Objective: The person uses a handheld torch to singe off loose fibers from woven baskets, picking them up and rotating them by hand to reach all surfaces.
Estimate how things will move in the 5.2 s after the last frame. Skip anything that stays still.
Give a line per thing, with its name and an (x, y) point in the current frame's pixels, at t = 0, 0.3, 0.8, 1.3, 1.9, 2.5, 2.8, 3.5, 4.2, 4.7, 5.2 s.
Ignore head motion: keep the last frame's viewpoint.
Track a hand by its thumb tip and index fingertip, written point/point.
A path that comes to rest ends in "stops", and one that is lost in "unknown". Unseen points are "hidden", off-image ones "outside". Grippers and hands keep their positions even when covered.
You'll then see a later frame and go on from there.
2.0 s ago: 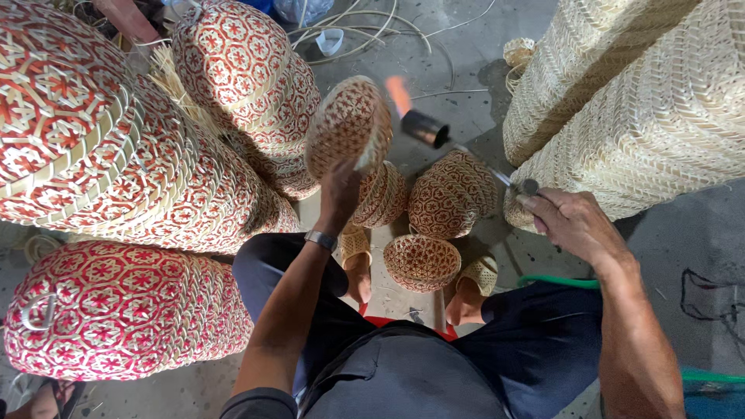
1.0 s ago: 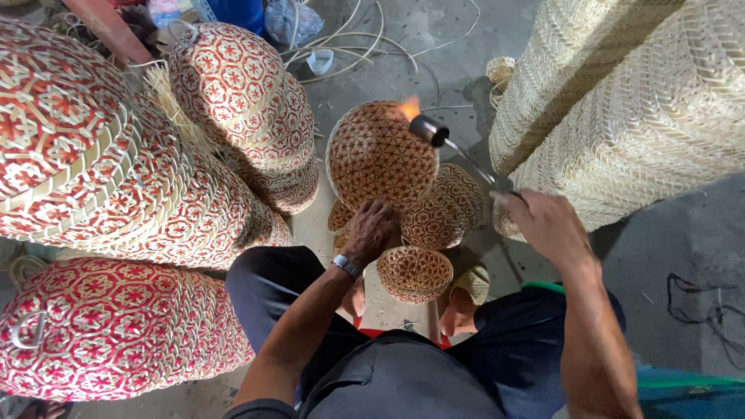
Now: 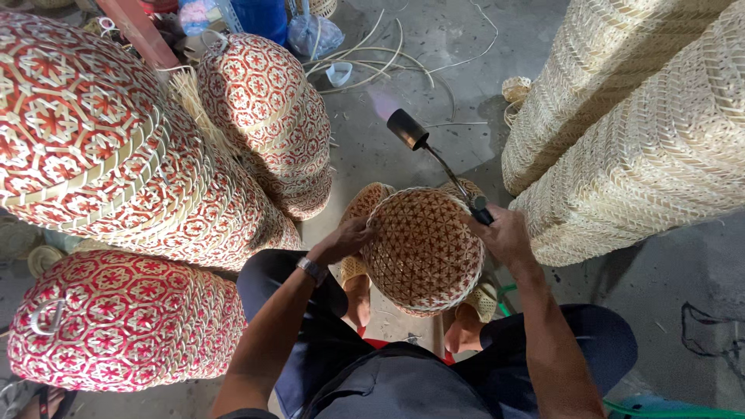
handheld gas torch: (442, 165) (427, 183) (450, 178) (421, 184) (437, 203) (453, 205) (462, 204) (485, 188) (444, 190) (478, 166) (468, 156)
red-patterned woven bowl basket: (424, 250) (398, 180) (387, 166) (376, 146) (357, 130) (352, 124) (357, 124) (376, 154) (404, 177) (423, 231) (419, 201)
left hand: (376, 229)/(384, 229) (359, 209)/(364, 203) (360, 203)/(356, 190) (350, 191)/(347, 177) (337, 181)/(328, 167) (334, 177)/(328, 163) (327, 165)/(333, 161) (326, 160)/(333, 165) (356, 172)/(363, 179) (375, 201)/(375, 218) (414, 262)/(404, 261)
right hand: (463, 220)/(482, 229) (462, 224)/(467, 224) (460, 224)/(471, 225) (442, 228)/(453, 230) (460, 245)/(469, 251) (478, 242)/(483, 241) (494, 243)/(494, 237) (514, 229)/(518, 234) (479, 228)/(482, 230) (479, 222)/(492, 234) (476, 210)/(482, 217)

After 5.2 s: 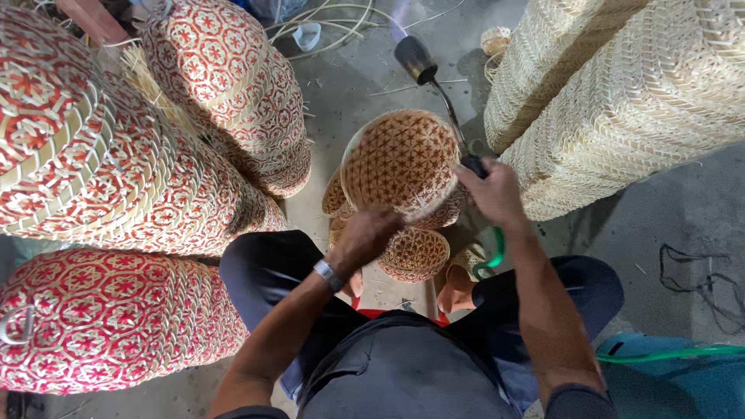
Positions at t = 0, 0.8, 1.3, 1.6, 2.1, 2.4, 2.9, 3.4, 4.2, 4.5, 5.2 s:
handheld gas torch: (449, 114) (465, 164) (502, 163) (521, 162) (484, 87) (510, 87) (493, 100) (480, 107) (468, 110) (466, 108) (491, 137)
red-patterned woven bowl basket: (402, 166) (351, 106) (194, 150) outside (162, 185) outside (212, 30) (187, 21) (213, 27) (210, 23) (189, 41)
left hand: (401, 231)/(391, 230) (329, 146)/(321, 120) (190, 219)/(160, 204) outside (92, 318)/(57, 271) (162, 43)/(161, 27) (206, 72)/(183, 77) (254, 24)/outside (268, 51)/outside (269, 52)/outside (255, 285)/(249, 280)
right hand: (460, 171)/(467, 178) (517, 208)/(528, 203) (523, 149)/(518, 158) (506, 136)/(502, 147) (490, 147)/(493, 159) (514, 154)/(514, 166) (500, 160)/(502, 165) (494, 167)/(497, 171) (483, 166)/(487, 171) (480, 164)/(484, 170) (485, 157)/(492, 164)

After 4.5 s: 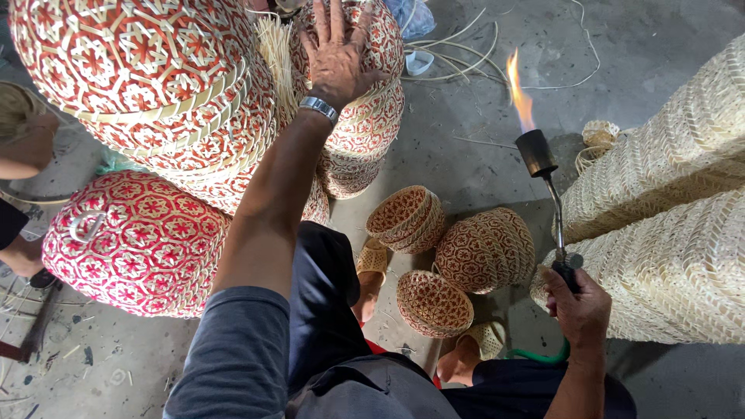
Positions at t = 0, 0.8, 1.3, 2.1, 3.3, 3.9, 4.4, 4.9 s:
handheld gas torch: (558, 209) (569, 246) (610, 244) (606, 216) (637, 184) (631, 196) (604, 203) (622, 209)
red-patterned woven bowl basket: (349, 41) (327, 56) (309, 67) (309, 67) (309, 67) (309, 67) hidden hidden
stack of pink-patterned baskets: (137, 244) (137, 244) (167, 261) (93, 253) (107, 275) stops
stack of large red-patterned baskets: (157, 93) (157, 93) (157, 93) (157, 93) (227, 145) (168, 176) (158, 168) (158, 168)
stack of small red-patterned baskets: (361, 122) (361, 122) (361, 122) (361, 122) (361, 122) (361, 122) (361, 122) (344, 120)
left hand: (387, 80)/(364, 1) (279, 286)/(275, 279) (242, 313)/(258, 298) (148, 322)/(165, 289) (240, 238)/(262, 209) (218, 247)/(242, 225) (371, 237)/(378, 227) (352, 196)/(365, 187)
right hand: (549, 272)/(549, 277) (554, 262)/(558, 271) (578, 238)/(587, 248) (572, 220)/(581, 232) (591, 236)/(597, 252) (607, 250)/(613, 268) (593, 267)/(594, 276) (604, 276)/(606, 287)

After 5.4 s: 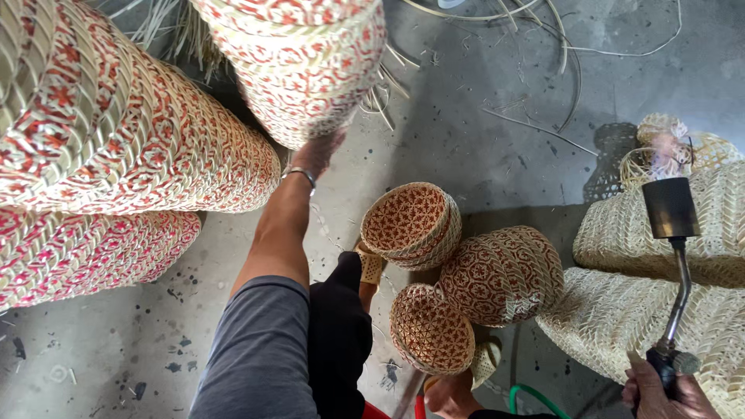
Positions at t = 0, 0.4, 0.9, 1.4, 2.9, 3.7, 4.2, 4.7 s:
handheld gas torch: (683, 282) (681, 275) (679, 272) (624, 290) (525, 324) (559, 359) (578, 374) (533, 344)
red-patterned woven bowl basket: (405, 219) (405, 219) (405, 219) (405, 219) (418, 197) (459, 241) (451, 236) (467, 232)
stack of small red-patterned baskets: (300, 64) (292, 44) (291, 60) (295, 150) stops
left hand: (321, 158)/(339, 143) (332, 151)/(341, 132) (387, 70)/outside (408, 154)/(402, 121) (385, 238)/(366, 208) (396, 267)/(394, 224) (377, 250)/(379, 209) (405, 268)/(398, 222)
right hand: (636, 364)/(636, 366) (634, 354)/(633, 365) (632, 343)/(631, 356) (596, 360)/(602, 355) (540, 403)/(541, 385) outside/(544, 405) outside outside/(534, 395)

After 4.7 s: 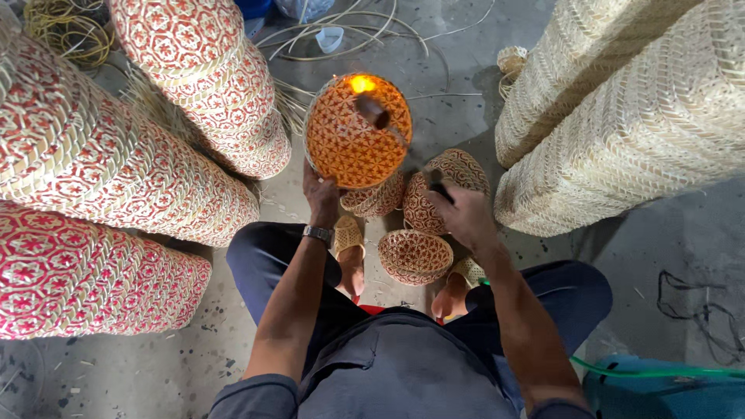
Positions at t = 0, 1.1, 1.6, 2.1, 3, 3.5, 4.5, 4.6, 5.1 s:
handheld gas torch: (407, 149) (450, 95) (434, 123) (399, 170) (416, 176) (436, 155) (425, 153) (435, 162) (486, 152)
red-patterned woven bowl basket: (357, 130) (389, 146) (409, 203) (372, 144) (321, 106) (333, 112) (370, 147) (372, 143) (361, 145)
left hand: (334, 175)/(314, 146) (383, 197)/(366, 186) (369, 177)/(368, 176) (337, 172)/(331, 160) (302, 153)/(280, 143) (297, 139)/(292, 130) (328, 132)/(323, 134) (331, 130)/(326, 134) (327, 120)/(323, 119)
right hand: (428, 197)/(436, 189) (438, 155)/(443, 162) (450, 175)/(463, 167) (427, 213)/(435, 214) (440, 210)/(442, 208) (460, 193)/(466, 197) (457, 190)/(455, 184) (454, 195)/(453, 191) (501, 201)/(499, 211)

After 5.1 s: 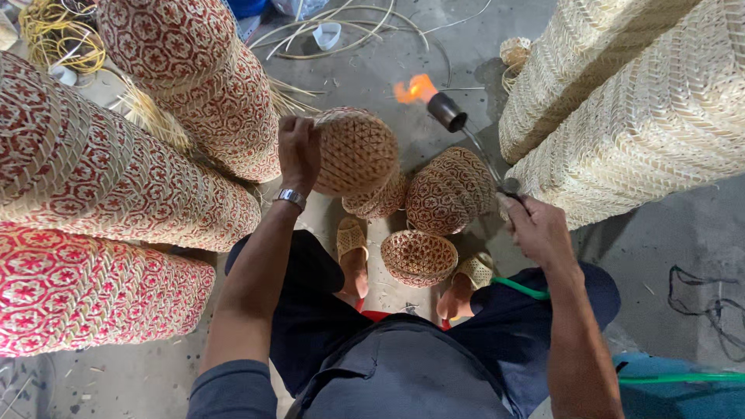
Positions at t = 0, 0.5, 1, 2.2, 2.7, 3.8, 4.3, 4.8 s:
handheld gas torch: (481, 154) (450, 177) (427, 174) (453, 164) (431, 158) (449, 174) (433, 153) (500, 117)
red-patterned woven bowl basket: (352, 151) (339, 152) (345, 153) (317, 127) (322, 131) (318, 111) (332, 124) (267, 140)
left hand: (316, 127)/(311, 126) (329, 113)/(329, 99) (322, 139)/(326, 137) (254, 144)/(267, 134) (283, 145)/(290, 140) (264, 142)/(279, 126) (306, 141)/(316, 134) (244, 166)/(243, 154)
right hand: (498, 204)/(497, 213) (487, 211)/(493, 237) (468, 201)/(471, 222) (493, 192)/(493, 211) (467, 197)/(468, 209) (487, 196)/(498, 220) (480, 189)/(477, 191) (524, 162)/(525, 188)

